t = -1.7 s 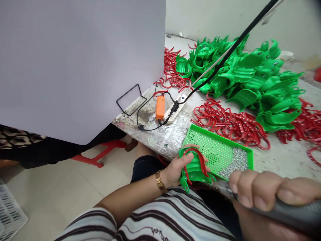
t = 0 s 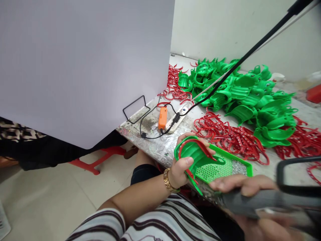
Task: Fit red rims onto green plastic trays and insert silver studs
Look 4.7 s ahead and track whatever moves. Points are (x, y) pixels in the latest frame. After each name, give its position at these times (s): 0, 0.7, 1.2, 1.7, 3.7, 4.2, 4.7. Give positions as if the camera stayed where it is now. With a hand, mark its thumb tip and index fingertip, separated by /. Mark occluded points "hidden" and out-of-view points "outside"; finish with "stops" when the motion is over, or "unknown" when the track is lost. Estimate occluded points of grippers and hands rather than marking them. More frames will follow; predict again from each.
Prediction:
grey electric screwdriver: hidden (264, 218) (264, 219) (266, 217) (304, 151) stops
curved green plastic tray: (196, 159) (200, 166) (201, 167) (202, 169) hidden hidden hidden
red plastic rim: (195, 141) (201, 149) (201, 150) (202, 151) hidden hidden hidden
curved green plastic tray: hidden hidden hidden hidden hidden (213, 177) (181, 162)
left hand: (192, 159)/(201, 139) (203, 168)/(206, 146) (205, 171)/(204, 145) (204, 169)/(207, 150) (191, 196)/(196, 189) (215, 165)/(230, 176) (172, 150)/(184, 140)

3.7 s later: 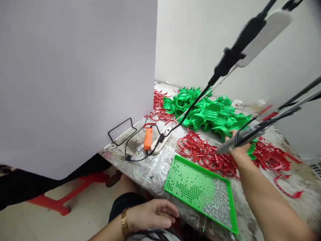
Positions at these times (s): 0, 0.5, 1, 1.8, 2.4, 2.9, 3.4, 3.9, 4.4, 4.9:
curved green plastic tray: hidden (193, 199) (162, 186) (178, 185) (177, 184) (172, 189) (176, 190) (174, 193) (180, 208) (180, 208)
red plastic rim: hidden hidden hidden (196, 165) (177, 167) (167, 181) (176, 170) (173, 175) (180, 184) (179, 185)
left hand: (171, 226)/(179, 216) (192, 187)/(207, 197) (152, 175)/(166, 163) (178, 180)/(171, 171) (173, 203)/(178, 159) (164, 187)/(182, 171) (166, 185)/(182, 168) (165, 186)/(183, 170) (163, 187)/(193, 188) (166, 188)/(192, 188)
right hand: (230, 130)/(233, 134) (207, 228)/(201, 220) (190, 150)/(189, 146) (212, 160)/(215, 161) (189, 182)/(191, 181) (182, 192)/(183, 187) (189, 185)/(191, 187) (187, 190)/(189, 192) stops

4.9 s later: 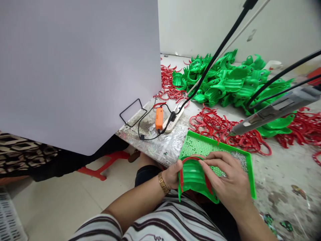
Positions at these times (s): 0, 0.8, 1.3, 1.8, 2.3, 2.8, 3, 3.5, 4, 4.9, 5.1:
grey electric screwdriver: (273, 112) (273, 112) (273, 112) (269, 143) (259, 147) (267, 155) (271, 160) (256, 177) (251, 177) stops
curved green plastic tray: (194, 178) (194, 179) (192, 178) (196, 182) (196, 179) (197, 180) (201, 185) (206, 193) stops
red plastic rim: (193, 158) (193, 159) (192, 157) (196, 162) (195, 160) (196, 161) (201, 164) (206, 171) stops
left hand: (179, 160)/(207, 161) (190, 178)/(209, 166) (185, 175)/(206, 162) (190, 179)/(209, 167) (191, 177)/(208, 166) (193, 177)/(209, 167) (196, 181)/(214, 171) (202, 193)/(225, 186) (205, 194)/(215, 169) (207, 195)/(216, 171) (206, 196)/(215, 172)
right hand: (202, 162)/(204, 163) (203, 163)/(204, 164) (263, 150)/outside (231, 145)/(234, 147) (227, 148)/(230, 150) unknown

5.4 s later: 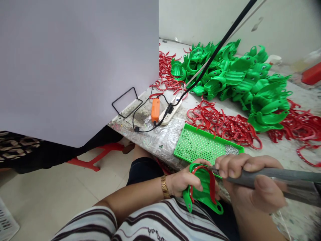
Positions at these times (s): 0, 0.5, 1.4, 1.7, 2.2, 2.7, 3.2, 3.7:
grey electric screwdriver: (271, 181) (272, 178) (265, 157) (265, 157) (274, 173) (268, 195) (267, 194) (269, 187)
curved green plastic tray: (202, 189) (198, 189) (189, 173) (188, 171) (191, 171) (192, 173) (192, 174) (189, 171)
red plastic rim: (203, 167) (202, 168) (190, 154) (188, 153) (190, 152) (192, 153) stops
left hand: (201, 191)/(212, 166) (200, 189)/(208, 166) (186, 171)/(200, 153) (185, 168)/(197, 151) (188, 169)/(200, 153) (192, 173)/(200, 150) (194, 176)/(201, 151) (194, 173)/(195, 150)
right hand: (261, 180)/(248, 172) (298, 204)/(254, 174) (223, 152)/(226, 155) (224, 151)/(226, 156) (259, 171)/(252, 164) (300, 220)/(253, 187) (266, 200)/(248, 186) (314, 224)/(258, 182)

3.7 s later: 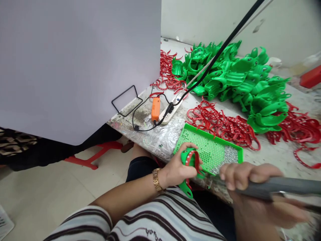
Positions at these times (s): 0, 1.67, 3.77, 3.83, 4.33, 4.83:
grey electric screwdriver: (271, 189) (265, 211) (278, 205) (285, 206) (301, 163) outside
left hand: (194, 173)/(196, 150) (188, 154)/(198, 151) (177, 164)/(179, 168) (179, 164)/(181, 167) (214, 141)/(218, 139) (214, 96)/(209, 96)
right hand: (317, 226)/(260, 183) outside/(270, 216) (294, 210)/(267, 196) (293, 209)/(269, 197) (246, 164)/(243, 164) (265, 176)/(264, 170)

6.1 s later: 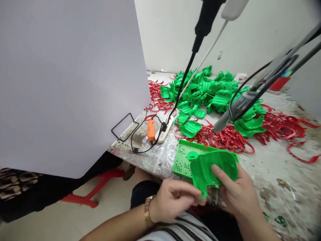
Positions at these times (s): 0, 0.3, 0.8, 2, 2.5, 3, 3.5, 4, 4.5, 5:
curved green plastic tray: (213, 169) (201, 177) (181, 162) (196, 178) (198, 204) (202, 207) (201, 213) (200, 215) (199, 215) (198, 212)
red plastic rim: hidden hidden hidden (227, 193) (220, 206) (206, 178) (202, 192) (198, 191) (197, 191) (196, 188)
left hand: (193, 198)/(200, 190) (178, 160)/(199, 166) (176, 158)/(179, 144) (184, 178)/(190, 151) (174, 168)/(204, 172) (203, 203)/(211, 181) (185, 175)/(206, 181) (186, 175)/(210, 189) (187, 176)/(212, 193) (191, 208)/(211, 189)
right hand: (210, 166)/(212, 159) (204, 171)/(205, 159) (235, 179)/(234, 180) (237, 178)/(233, 170) (212, 186)/(199, 182) (213, 181)/(210, 176) (213, 196)/(213, 205) (207, 196)/(207, 203) (206, 196)/(205, 203) (207, 191)/(206, 193)

